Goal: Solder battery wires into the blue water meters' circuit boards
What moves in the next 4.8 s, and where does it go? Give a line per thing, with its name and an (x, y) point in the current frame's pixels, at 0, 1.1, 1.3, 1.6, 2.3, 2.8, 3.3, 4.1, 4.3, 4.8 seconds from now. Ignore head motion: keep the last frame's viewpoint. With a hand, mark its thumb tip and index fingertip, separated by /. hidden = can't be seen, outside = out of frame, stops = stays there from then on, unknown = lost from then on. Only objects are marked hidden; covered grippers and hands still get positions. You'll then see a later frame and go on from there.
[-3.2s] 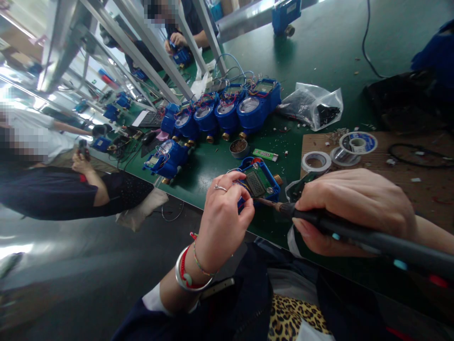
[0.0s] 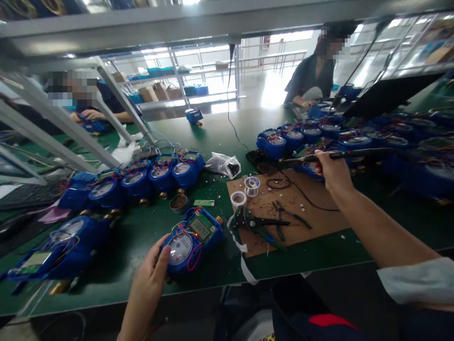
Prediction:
green lighter: (204, 203) (204, 203) (204, 203) (204, 203) (204, 203) (204, 203) (209, 203) (242, 222) (237, 234) (230, 263)
left hand: (169, 245)/(169, 236) (176, 258)/(177, 249) (183, 257)/(180, 246) (186, 255)/(194, 246) (181, 259)/(183, 255) (189, 257)/(189, 249) (157, 248)/(155, 235) (186, 271)/(181, 259) stops
right hand: (318, 152)/(317, 159) (249, 179)/(248, 177) (246, 196)/(242, 194) (261, 206)/(257, 203) (277, 211)/(274, 210) (232, 211)/(227, 209) (211, 208)/(211, 203) (241, 213)/(239, 213) (235, 233)/(230, 232) (223, 259)/(219, 263)

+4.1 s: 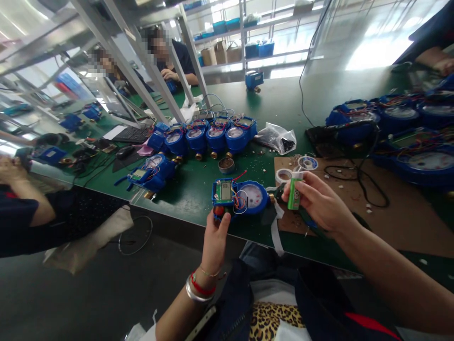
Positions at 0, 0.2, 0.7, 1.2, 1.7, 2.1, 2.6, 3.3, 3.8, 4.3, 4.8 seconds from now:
green lighter: (292, 193) (283, 202) (270, 223) (265, 221) (262, 220) (262, 220) (261, 219) (262, 224) stops
right hand: (297, 182)/(293, 183) (284, 199)/(277, 197) (267, 216)/(260, 218) (254, 208)/(264, 229) (253, 210)/(259, 228) (253, 209)/(260, 227) (253, 208)/(259, 227) (253, 212)/(260, 230) (253, 212)/(260, 232) unknown

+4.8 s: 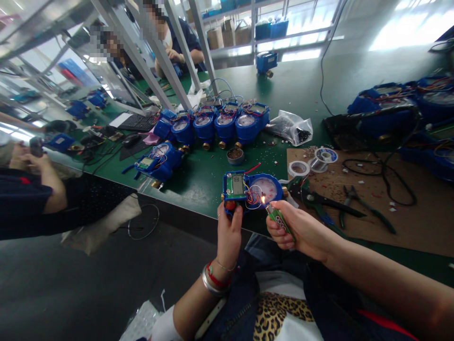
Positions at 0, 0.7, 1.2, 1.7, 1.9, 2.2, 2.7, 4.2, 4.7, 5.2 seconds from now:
blue water meter: (251, 190) (251, 190) (251, 189) (251, 190) (250, 188) (249, 191) (248, 192) (249, 197) (243, 193) (236, 190)
green lighter: (277, 220) (274, 198) (274, 200) (288, 197) (276, 196) (274, 200) (274, 189) (265, 187) (258, 186) (251, 184)
right hand: (268, 205)/(277, 228) (262, 199)/(270, 207) (261, 201)/(271, 214) (272, 198)/(273, 183) (264, 200)/(274, 173) (265, 201)/(274, 175) (268, 188)/(270, 165) (259, 192)/(257, 193) unknown

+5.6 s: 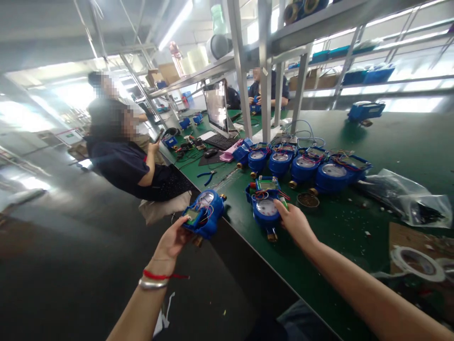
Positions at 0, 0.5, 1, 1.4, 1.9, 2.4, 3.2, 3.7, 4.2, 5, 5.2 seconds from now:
blue water meter: (267, 203) (249, 185) stops
blue water meter: (204, 213) (243, 232) (315, 268) (329, 260) (328, 260) (319, 257) (335, 258) (338, 257) (339, 268) stops
green lighter: (284, 203) (276, 186) (378, 215) (362, 248) (359, 276) (345, 282) (363, 320) (375, 308) (387, 316) stops
right hand: (274, 201)/(277, 214) (274, 183)/(271, 192) (367, 222)/(364, 219) (349, 251)/(355, 260) (350, 278)/(359, 291) (334, 282)/(345, 294) (383, 333)/(364, 311) outside/(390, 311) outside outside outside

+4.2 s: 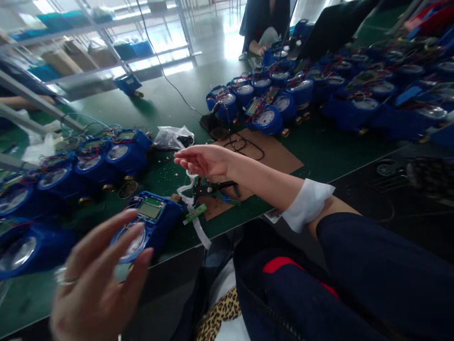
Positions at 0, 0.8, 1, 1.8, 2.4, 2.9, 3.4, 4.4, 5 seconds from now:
right hand: (182, 155)/(176, 158) (172, 172)/(169, 171) (166, 174)/(163, 174) (166, 137)/(164, 133) unknown

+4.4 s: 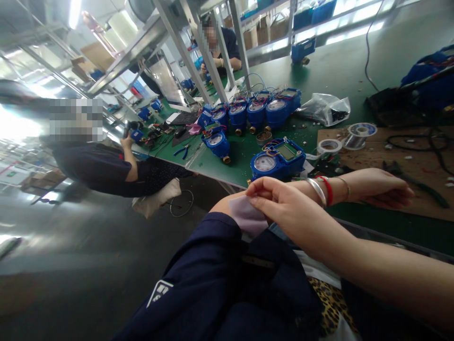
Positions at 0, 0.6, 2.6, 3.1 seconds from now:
left hand: (412, 190)/(413, 197) (416, 197)/(417, 202) (423, 147)/(446, 169) outside
right hand: (250, 198)/(245, 196) (249, 196)/(240, 197) (251, 230)/(247, 235) (241, 208)/(246, 201)

